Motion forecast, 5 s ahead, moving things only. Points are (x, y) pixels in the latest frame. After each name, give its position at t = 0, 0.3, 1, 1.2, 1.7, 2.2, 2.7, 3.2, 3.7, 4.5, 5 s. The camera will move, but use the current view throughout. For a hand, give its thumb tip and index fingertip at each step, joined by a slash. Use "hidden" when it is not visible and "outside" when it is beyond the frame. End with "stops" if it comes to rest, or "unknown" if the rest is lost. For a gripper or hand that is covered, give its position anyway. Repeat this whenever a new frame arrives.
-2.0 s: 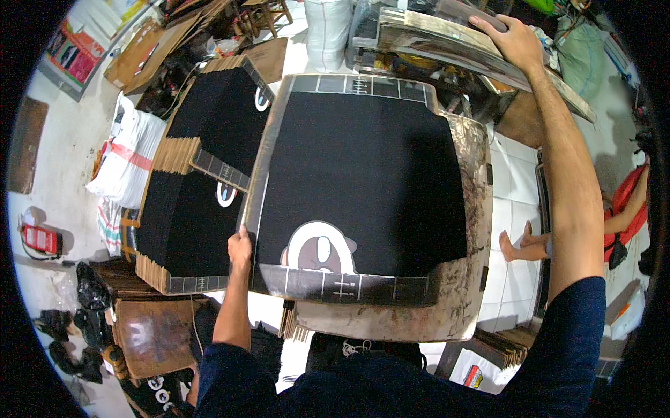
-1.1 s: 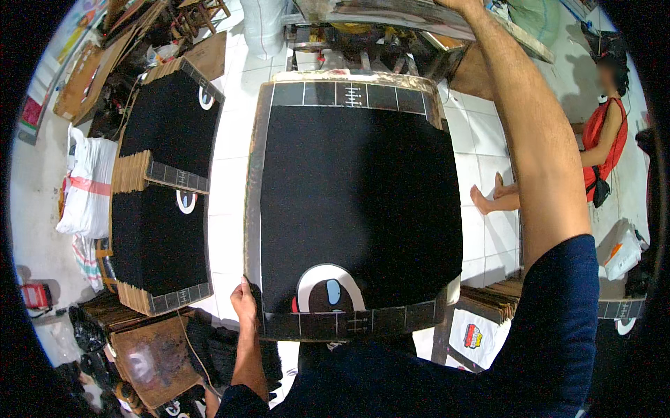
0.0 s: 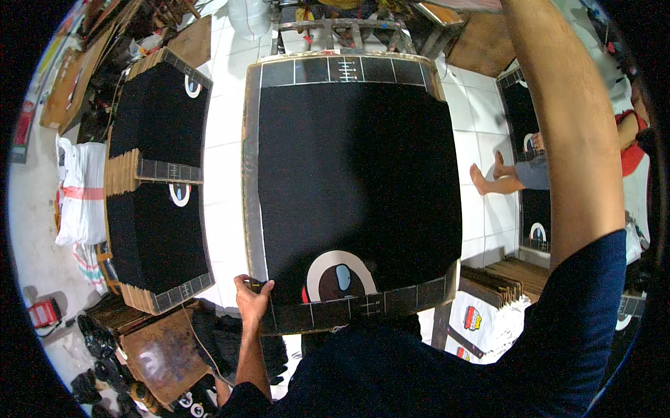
hinged screen printing frame: (440, 4) outside (384, 88) (383, 89) (381, 94) (381, 94) (381, 94) (381, 94) (382, 96) (379, 97) (387, 88)
wooden squeegee: hidden hidden (379, 123) (374, 123) (378, 72) (367, 78) (381, 132) (382, 133) (382, 116) (365, 78) (392, 132)
left hand: (270, 283)/(243, 276) (275, 277)/(251, 274) (287, 152)/(310, 153) (309, 167)/(280, 163) (329, 178)/(285, 148) (331, 176)/(288, 147) (331, 173)/(287, 147) (330, 172)/(290, 141) (329, 171)/(290, 147) (330, 173)/(290, 149) (332, 157)/(283, 129)
right hand: outside outside (364, 131)/(381, 117) (367, 132)/(376, 117) (361, 76)/(365, 66) (367, 83)/(371, 71) (384, 138)/(380, 126) (387, 136)/(379, 125) (386, 121)/(382, 110) (369, 83)/(370, 69) (387, 143)/(394, 124)

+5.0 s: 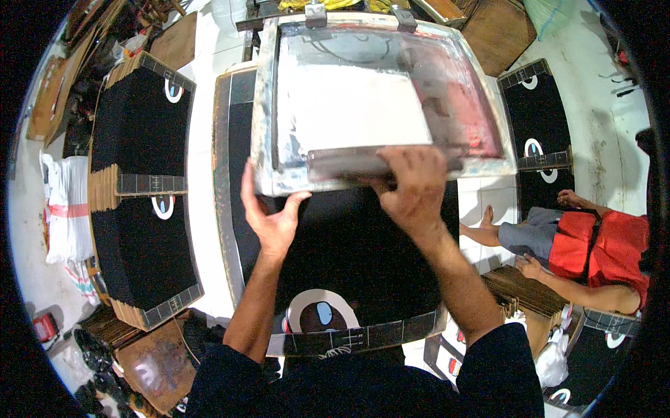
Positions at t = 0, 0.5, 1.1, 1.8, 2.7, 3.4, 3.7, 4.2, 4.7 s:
board with black printed shirt: hidden hidden (258, 242) (188, 244) (170, 328) (284, 194) (288, 188) (299, 182) (340, 216)
hinged screen printing frame: (379, 99) outside outside outside outside outside outside outside outside
wooden squeegee: (382, 162) hidden hidden outside outside outside outside outside hidden
left hand: (308, 191)/(246, 163) (207, 180)/(175, 165) (253, 312)/(251, 309) (161, 317)/(161, 313) outside (407, 327)/(398, 314) (266, 277)/(244, 270) (199, 317)/(213, 327) (244, 316)/(242, 321)
right hand: (377, 175)/(385, 153) outside unknown

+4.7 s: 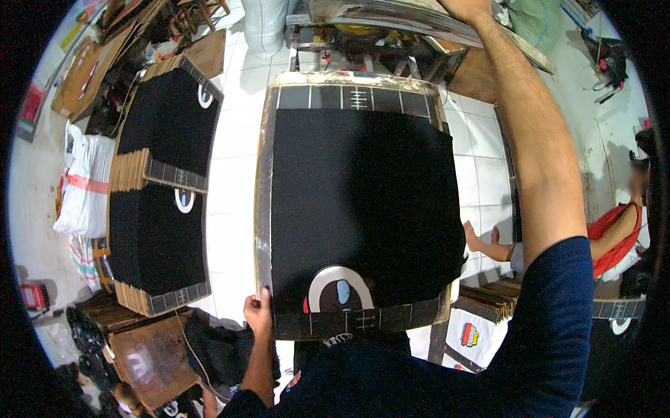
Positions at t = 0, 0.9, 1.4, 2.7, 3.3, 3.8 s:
board with black printed shirt: (358, 209) (357, 201) (363, 186) stops
hinged screen printing frame: (424, 19) (427, 18) (413, 74) (388, 114) stops
wooden squeegee: hidden hidden (406, 72) (386, 124) (388, 144) (387, 142)
left hand: (266, 291)/(262, 298) (283, 286)/(258, 286) (300, 122)/(319, 114) (345, 184)/(304, 158) stops
right hand: outside outside (393, 80)/(422, 64) (387, 127)/(383, 117) (390, 149)/(386, 138) (391, 147)/(387, 136)

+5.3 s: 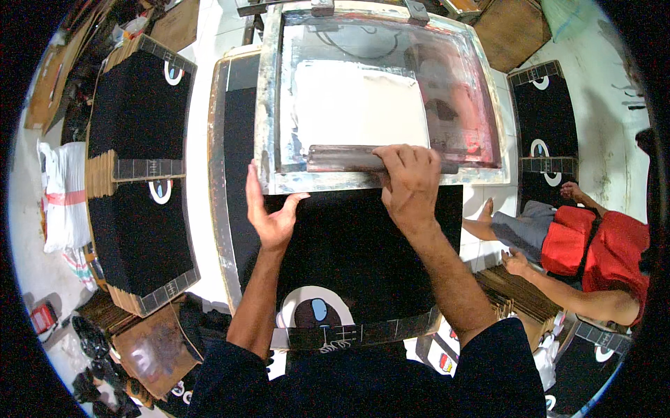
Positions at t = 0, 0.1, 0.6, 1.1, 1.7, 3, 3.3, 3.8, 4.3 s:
board with black printed shirt: hidden hidden hidden hidden (253, 231) (254, 229) (285, 191) (292, 190) (355, 199)
hinged screen printing frame: (381, 94) (385, 80) (419, 28) outside outside outside outside outside outside
wooden squeegee: (381, 159) (393, 140) hidden hidden hidden hidden hidden hidden hidden
left hand: (305, 191)/(248, 163) (297, 182)/(204, 153) (338, 170)/(308, 143) (297, 177)/(278, 159) (250, 298)/(247, 294) (379, 374)/(380, 368) (409, 317)/(403, 295) (201, 317)/(215, 324) (235, 295)/(243, 302)
right hand: (380, 169)/(381, 147) (370, 157)/(405, 128) unknown

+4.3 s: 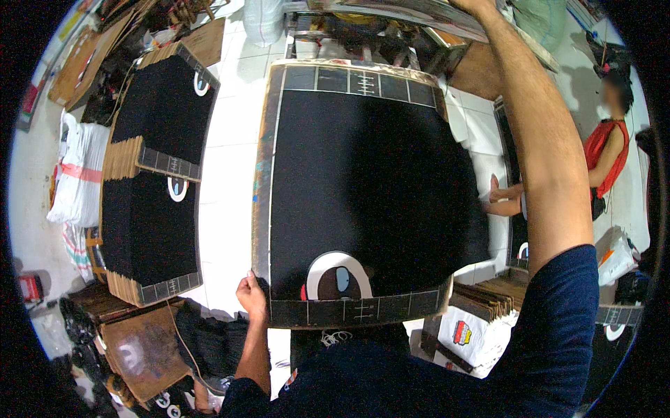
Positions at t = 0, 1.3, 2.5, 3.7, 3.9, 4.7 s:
board with black printed shirt: (364, 193) (353, 196) (352, 191) (357, 169) stops
hinged screen printing frame: (424, 13) (429, 12) hidden outside outside (395, 91)
left hand: (252, 271)/(258, 282) (262, 284)/(241, 278) (264, 280)/(241, 280) (378, 95)/(362, 75) (375, 85)/(357, 67) (335, 174)/(298, 145)
right hand: outside outside outside outside outside (379, 134)/(384, 124)

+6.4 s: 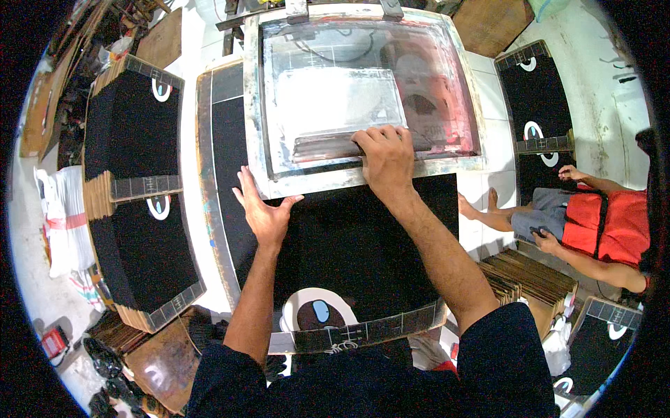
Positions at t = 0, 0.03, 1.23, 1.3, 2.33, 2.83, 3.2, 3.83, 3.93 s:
board with black printed shirt: hidden hidden hidden hidden hidden hidden (255, 240) (195, 230) (180, 248)
hinged screen printing frame: (363, 97) (363, 97) (334, 86) (336, 88) outside outside outside outside outside
wooden squeegee: (358, 143) (359, 144) (341, 65) (346, 93) hidden hidden hidden hidden hidden
left hand: (302, 194)/(247, 167) (301, 195)/(248, 167) (301, 193)/(246, 175) (301, 193)/(247, 174) (197, 218)/(179, 210) (264, 312)/(268, 309) (260, 318)/(259, 317) (187, 278)/(187, 278) (165, 267)/(165, 270)
right hand: (365, 144)/(359, 138) (366, 146)/(359, 140) (347, 76)/(347, 58) (355, 103)/(353, 86) unknown

